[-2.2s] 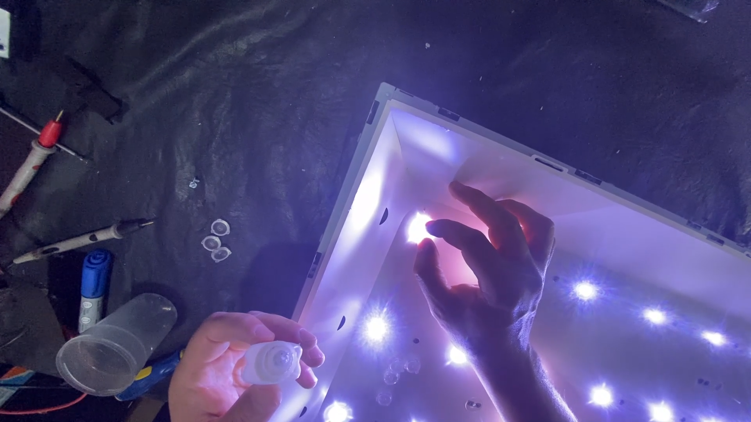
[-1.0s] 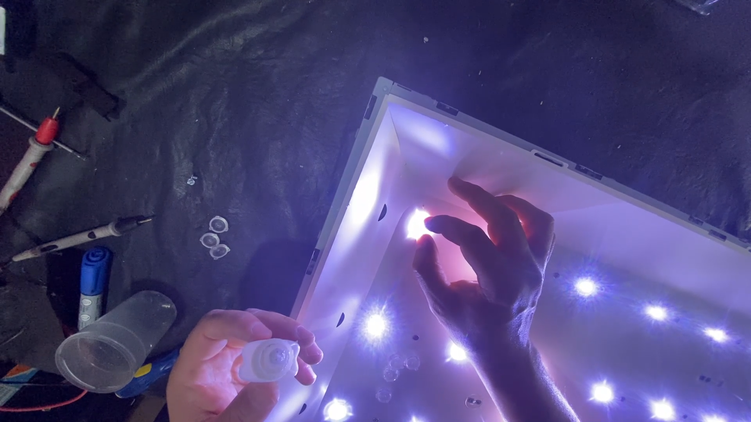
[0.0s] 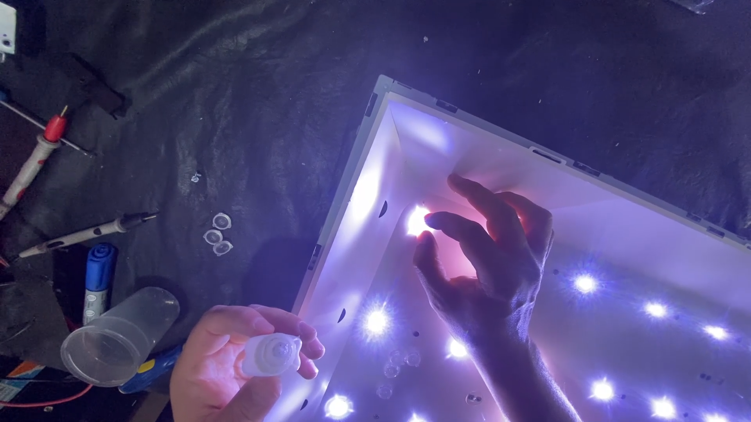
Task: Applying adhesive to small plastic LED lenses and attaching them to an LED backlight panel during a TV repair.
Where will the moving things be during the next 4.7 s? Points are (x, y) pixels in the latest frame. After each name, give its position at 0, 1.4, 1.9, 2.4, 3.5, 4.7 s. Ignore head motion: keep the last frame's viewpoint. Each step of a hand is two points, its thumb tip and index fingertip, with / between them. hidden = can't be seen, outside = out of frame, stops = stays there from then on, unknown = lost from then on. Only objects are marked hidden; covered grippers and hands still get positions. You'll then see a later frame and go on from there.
small translucent glue bottle: (270, 355) (272, 357) (272, 356) (273, 358) outside outside
clear round plastic LED lens: (413, 358) (413, 358) (413, 358) (413, 358) (417, 372) outside
left hand: (284, 363)/(275, 336) (283, 375)/(275, 337) (290, 373)/(276, 338) (283, 390)/(278, 337) outside outside
right hand: (430, 220)/(429, 222) (428, 221)/(429, 224) (428, 221)/(429, 222) (430, 224)/(430, 221) (422, 368)/(422, 382) outside

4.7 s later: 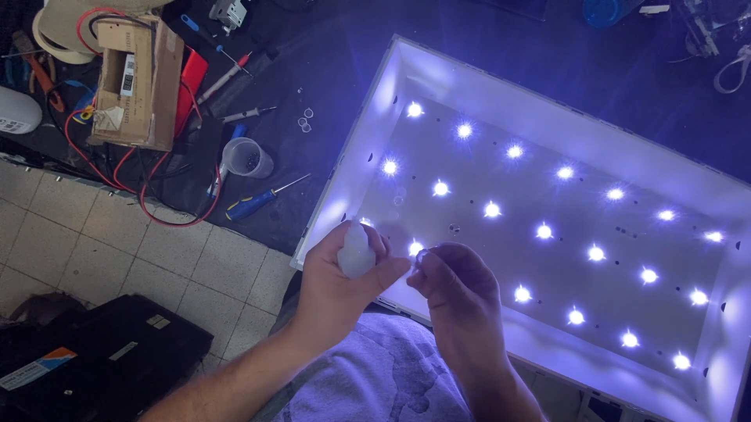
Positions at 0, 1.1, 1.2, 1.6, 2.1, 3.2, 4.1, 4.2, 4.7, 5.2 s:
small translucent glue bottle: (356, 252) (352, 252) (347, 251) (339, 267) (317, 238) (343, 237) (336, 239) (329, 237) (333, 245) (335, 255)
clear round plastic LED lens: (419, 260) (416, 269) (420, 267) (437, 267) (435, 263) (434, 269) (442, 269) (445, 269) stops
left hand: (405, 261)/(381, 258) (406, 271)/(383, 256) (399, 268)/(379, 255) (365, 284)/(343, 254) (335, 263)/(320, 200) (364, 247)/(349, 205) (350, 248)/(336, 198) (340, 245)/(333, 201) (348, 256)/(337, 213) (358, 265)/(338, 221)
right hand: (425, 264)/(425, 258) (413, 279)/(422, 260) (414, 276)/(424, 262) (427, 278)/(443, 259) (417, 274)/(444, 255) (415, 277)/(440, 259) (419, 276)/(444, 259) (419, 277)/(449, 256) stops

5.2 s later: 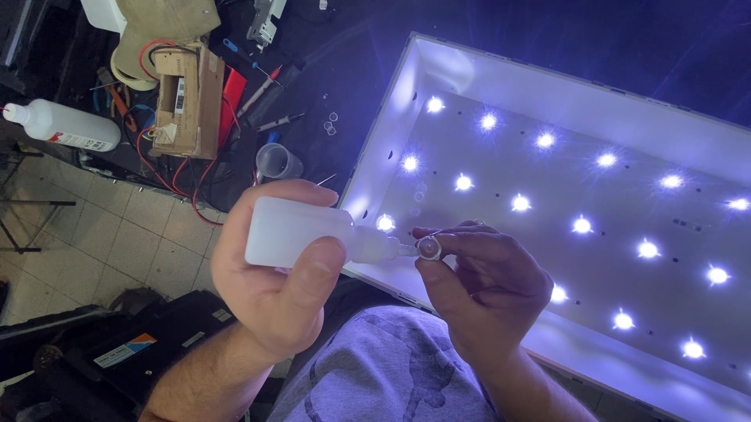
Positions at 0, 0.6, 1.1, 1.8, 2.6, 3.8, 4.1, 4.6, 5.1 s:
small translucent glue bottle: (315, 237) (333, 239) (283, 201) (320, 188) (314, 177) (317, 172) stops
clear round plastic LED lens: (428, 247) (427, 246) (426, 242) (456, 214) (417, 167) (414, 165) stops
left hand: (331, 245)/(321, 206) (351, 250)/(339, 205) (254, 204)/(290, 160) (302, 190)/(328, 172) (301, 179)/(320, 165) (304, 173)/(324, 160) (306, 171)/(326, 162) stops
right hand: (418, 264)/(443, 241) (417, 260)/(441, 238) (413, 259)/(443, 236) (451, 219)/(464, 211) (420, 171)/(417, 162) (425, 173)/(416, 154) (413, 166)/(414, 149) (413, 165)/(416, 155) (413, 165)/(417, 155)

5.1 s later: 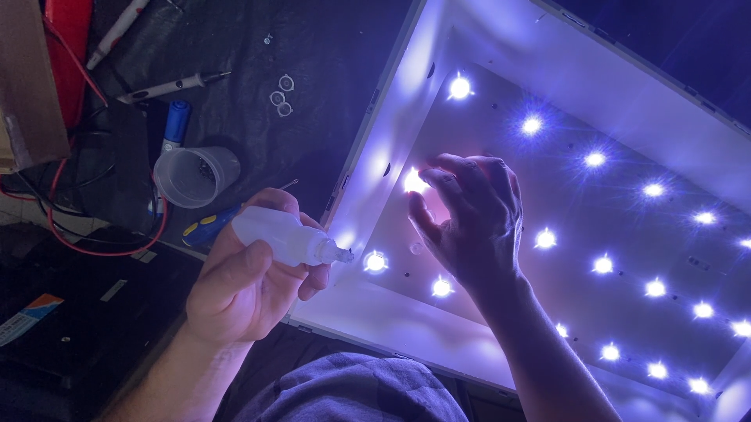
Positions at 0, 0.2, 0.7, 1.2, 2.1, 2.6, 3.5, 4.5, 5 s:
left hand: (264, 248)/(294, 209) (264, 249)/(294, 210) (263, 248)/(294, 211) (262, 248)/(294, 210) (265, 248)/(296, 209) (267, 247)/(298, 211) (266, 245)/(297, 209) (273, 234)/(302, 201) (274, 235)/(303, 200)

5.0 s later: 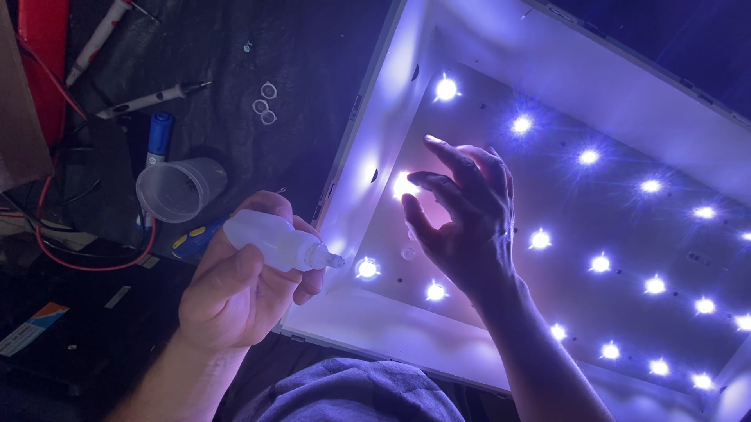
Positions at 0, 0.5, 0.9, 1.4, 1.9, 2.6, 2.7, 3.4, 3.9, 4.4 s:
small translucent glue bottle: (277, 243) (242, 253) (212, 299) (309, 380) outside outside outside outside outside outside
clear round plastic LED lens: hidden (418, 221) (436, 251) outside outside outside outside outside outside outside
left hand: (255, 253)/(287, 214) (209, 257)/(265, 227) (179, 301)/(236, 272) (281, 382)/(332, 362) outside outside outside outside outside outside
right hand: (408, 190)/(414, 182) (432, 230)/(433, 212) (442, 254)/(442, 257) outside outside outside outside outside outside outside

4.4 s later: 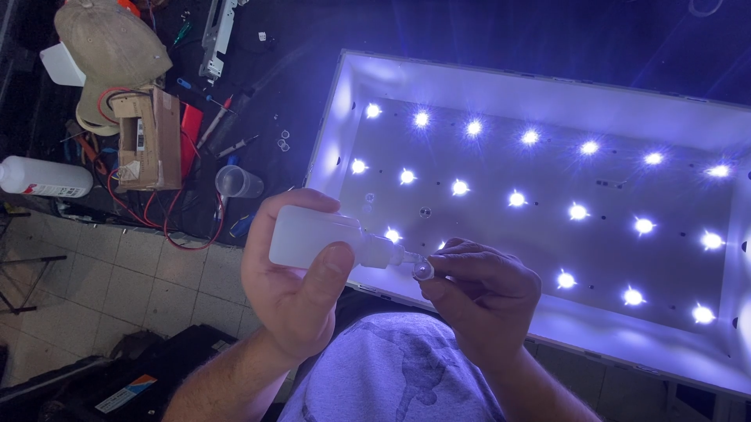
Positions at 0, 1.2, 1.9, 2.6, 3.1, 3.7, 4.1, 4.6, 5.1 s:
small translucent glue bottle: (332, 243) (324, 250) (332, 251) (326, 242) (337, 234) (312, 157) (309, 125) (320, 133) (320, 134)
clear round plastic LED lens: (422, 270) (428, 264) (424, 266) (430, 264) (474, 263) (460, 175) (432, 123) (418, 114) (422, 120)
left hand: (343, 248)/(329, 212) (333, 257)/(320, 218) (340, 260)/(331, 218) (328, 251)/(326, 203) (313, 229)/(340, 210) (297, 150)/(320, 141) (299, 120)/(318, 115) (312, 129)/(329, 127) (312, 129)/(330, 129)
right hand: (421, 282)/(434, 261) (425, 278)/(438, 256) (423, 284)/(438, 260) (430, 283)/(442, 256) (470, 270)/(480, 254) (458, 184)/(467, 173) (435, 130)/(435, 122) (425, 119)/(423, 119) (431, 125)/(427, 109)

